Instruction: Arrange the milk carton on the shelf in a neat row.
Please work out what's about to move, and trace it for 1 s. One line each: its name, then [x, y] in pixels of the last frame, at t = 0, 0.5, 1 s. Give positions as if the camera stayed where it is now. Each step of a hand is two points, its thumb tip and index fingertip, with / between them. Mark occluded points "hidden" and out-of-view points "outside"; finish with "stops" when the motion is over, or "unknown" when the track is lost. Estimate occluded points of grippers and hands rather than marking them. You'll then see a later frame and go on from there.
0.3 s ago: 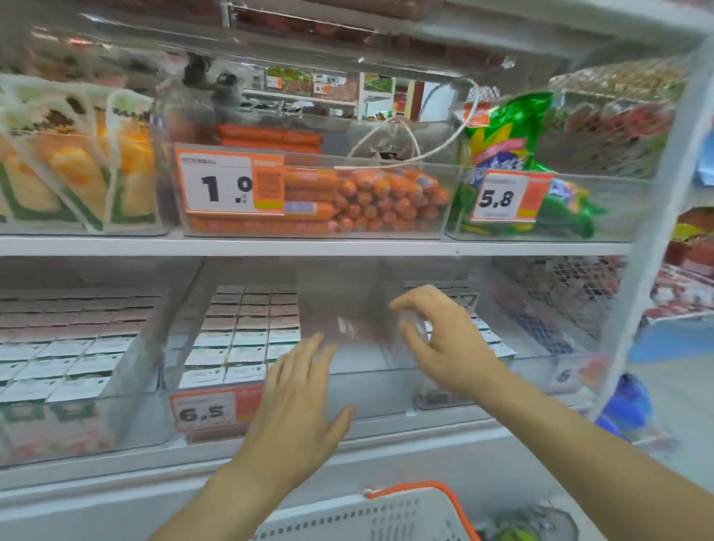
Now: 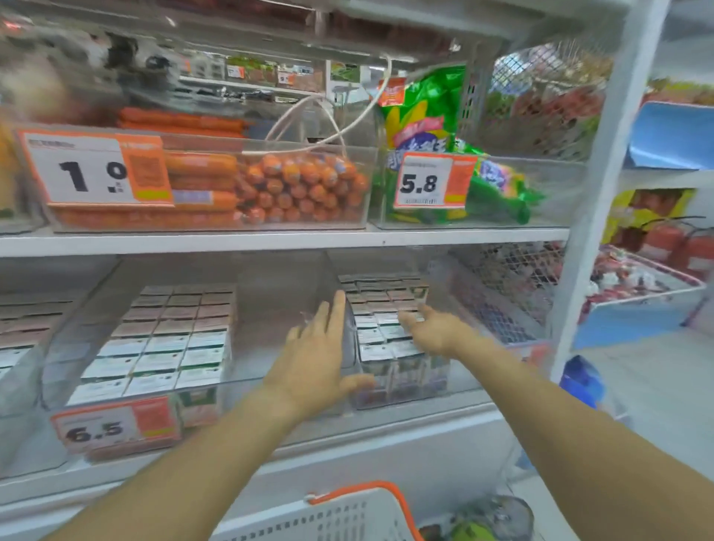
left hand: [380, 374]/[338, 286] [393, 371]/[349, 283] [393, 367]/[351, 281]
right hand: [400, 316]/[421, 300] [369, 301]/[382, 287] [395, 273]/[415, 265]

